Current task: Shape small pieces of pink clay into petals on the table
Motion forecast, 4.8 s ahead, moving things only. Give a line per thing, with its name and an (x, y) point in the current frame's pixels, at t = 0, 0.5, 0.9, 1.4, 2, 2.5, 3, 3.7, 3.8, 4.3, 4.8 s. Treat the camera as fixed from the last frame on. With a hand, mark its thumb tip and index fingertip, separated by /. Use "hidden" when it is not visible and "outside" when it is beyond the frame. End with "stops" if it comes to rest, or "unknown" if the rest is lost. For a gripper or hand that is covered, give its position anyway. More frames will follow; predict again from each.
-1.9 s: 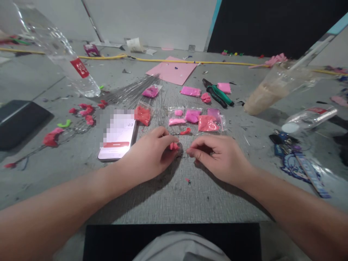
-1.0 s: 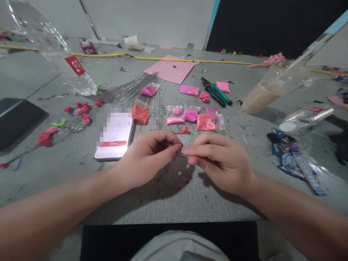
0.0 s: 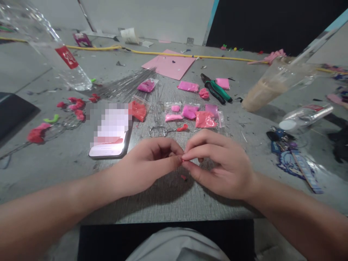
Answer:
small pink clay rosebud: (183, 178) (183, 178) (183, 178) (184, 178) (185, 178) (187, 171) (189, 160) (190, 167) stops
pink clay petal: (182, 159) (181, 161) (183, 168) (183, 171) (197, 145) (202, 142) (235, 134) (212, 181) (212, 186) (212, 209) (208, 208)
left hand: (187, 160)/(186, 166) (183, 163)/(185, 169) (186, 168)/(184, 174) (181, 168)/(173, 178) (179, 181)/(188, 180) (182, 176)/(188, 181) (188, 160)/(190, 164) (188, 166)/(194, 173) (189, 167)/(193, 176) (191, 167)/(194, 179) (194, 173)/(202, 177)
right hand: (187, 162)/(184, 163) (188, 165)/(181, 166) (186, 169)/(182, 169) (180, 174)/(186, 164) (195, 143)/(202, 147) (197, 144)/(206, 149) (231, 135)/(210, 150) (203, 187)/(196, 186) (201, 191)/(196, 189) (199, 215)/(191, 193) (197, 213)/(188, 185)

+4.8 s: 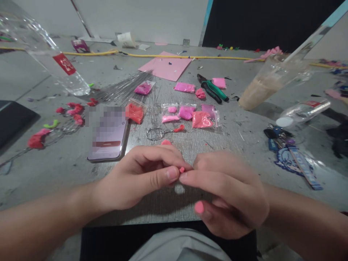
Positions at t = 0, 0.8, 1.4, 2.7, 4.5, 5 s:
small pink clay rosebud: (182, 170) (183, 163) (186, 166) (189, 173) (185, 173) (176, 169)
pink clay petal: (199, 207) (190, 172) (190, 170) hidden hidden hidden
left hand: (185, 174)/(194, 177) (184, 167)/(193, 169) (185, 168)/(199, 166) (190, 179)/(202, 173) (176, 167)/(192, 171) (173, 161)/(182, 157)
right hand: (188, 212)/(179, 185) (188, 178)/(195, 189) (191, 171)/(196, 184) (193, 176)/(209, 198) (215, 157)/(203, 166) (203, 144)/(205, 161)

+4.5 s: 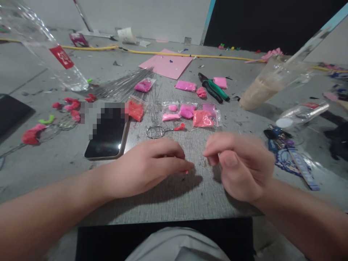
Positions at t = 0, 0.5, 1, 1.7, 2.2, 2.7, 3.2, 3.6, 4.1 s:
pink clay lump: hidden hidden (164, 145) (177, 148) (170, 148) (169, 148) stops
small pink clay rosebud: (186, 172) (176, 168) (176, 168) (176, 168) (176, 168) (176, 168) (176, 168) hidden hidden
pink clay petal: hidden hidden hidden hidden (192, 140) (177, 149) (176, 149) (171, 159) (179, 180)
left hand: (177, 166)/(193, 170) (173, 160)/(182, 156) (164, 143)/(169, 139) (178, 153)/(179, 149) (172, 151)/(174, 152) (174, 151)/(175, 151) (173, 148)/(177, 144) (182, 161)/(178, 172) (179, 176)/(177, 187)
right hand: (219, 155)/(206, 165) (206, 142)/(207, 160) (201, 140)/(207, 156) (184, 150)/(181, 151) (192, 142)/(196, 151) (179, 150)/(185, 154) (179, 156)/(173, 154) (183, 171)/(170, 165) (185, 184)/(173, 181)

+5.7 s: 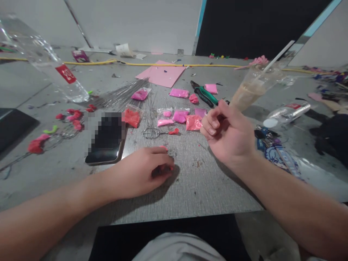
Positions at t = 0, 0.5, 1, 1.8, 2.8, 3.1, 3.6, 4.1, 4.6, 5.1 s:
small pink clay rosebud: hidden (170, 169) (170, 152) (174, 164) (178, 170) (176, 172) (174, 167) (174, 172) (174, 174) (174, 174)
pink clay petal: (222, 102) (200, 121) (191, 140) (176, 167) hidden hidden hidden hidden hidden hidden
left hand: (169, 171)/(174, 171) (168, 167)/(174, 171) (170, 152)/(170, 156) (175, 165)/(173, 168) (174, 174)/(182, 177) (174, 174)/(186, 177) (172, 168)/(177, 175) (171, 175)/(178, 173) (164, 156)/(166, 150) (171, 155)/(172, 150)
right hand: (229, 90)/(216, 120) (203, 119)/(203, 136) (188, 139)/(188, 149) (176, 170)/(181, 184) (176, 175)/(198, 188) (175, 175)/(193, 188) (172, 187)/(188, 180) (199, 136)/(203, 159) (188, 139)/(195, 153) (177, 153)/(172, 152)

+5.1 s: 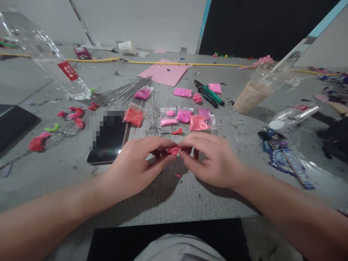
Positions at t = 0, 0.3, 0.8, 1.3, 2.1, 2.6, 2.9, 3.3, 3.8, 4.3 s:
pink clay lump: (173, 151) (172, 156) (165, 153) (149, 153) hidden hidden hidden hidden hidden hidden
pink clay petal: hidden hidden (182, 139) (176, 154) (174, 164) (174, 166) (174, 169) (174, 170) (176, 173) (190, 164)
left hand: (176, 156)/(177, 151) (177, 161)/(177, 157) (166, 159)/(171, 156) (169, 148)/(170, 144) (176, 164)/(174, 175) (176, 170)/(174, 178) (176, 168)/(174, 178) (172, 171)/(169, 180) (171, 172)/(169, 180) unknown
right hand: (182, 154)/(176, 153) (182, 156)/(179, 160) (185, 142)/(183, 144) (179, 155)/(175, 155) (177, 167)/(175, 167) (181, 168)/(174, 167) (178, 170)/(171, 169) (179, 170)/(172, 172) (176, 177)/(176, 174) (184, 169)/(191, 162)

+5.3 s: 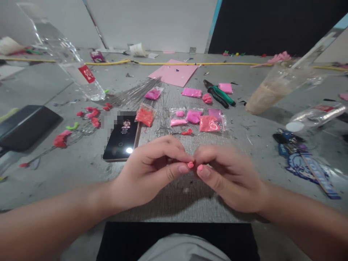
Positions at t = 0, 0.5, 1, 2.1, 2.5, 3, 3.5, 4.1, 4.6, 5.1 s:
small pink clay rosebud: (190, 165) (189, 165) (188, 164) (189, 165) (191, 169) (192, 172) (193, 173) (196, 179) (196, 184) (195, 178)
left hand: (190, 167)/(196, 167) (188, 168)/(195, 167) (186, 164)/(196, 168) (189, 168)/(193, 169) (192, 172)/(193, 172) (194, 176)/(193, 175) (196, 176)/(197, 177) (197, 188)/(210, 180) (196, 189)/(202, 187) (196, 188)/(203, 181)
right hand: (196, 173)/(195, 177) (193, 172)/(190, 176) (195, 175)/(195, 181) (195, 178)/(193, 180) (193, 179)/(194, 181) (192, 178)/(196, 181) (194, 177)/(197, 182) (197, 184)/(202, 188) (197, 184)/(202, 191) (198, 180)/(206, 191)

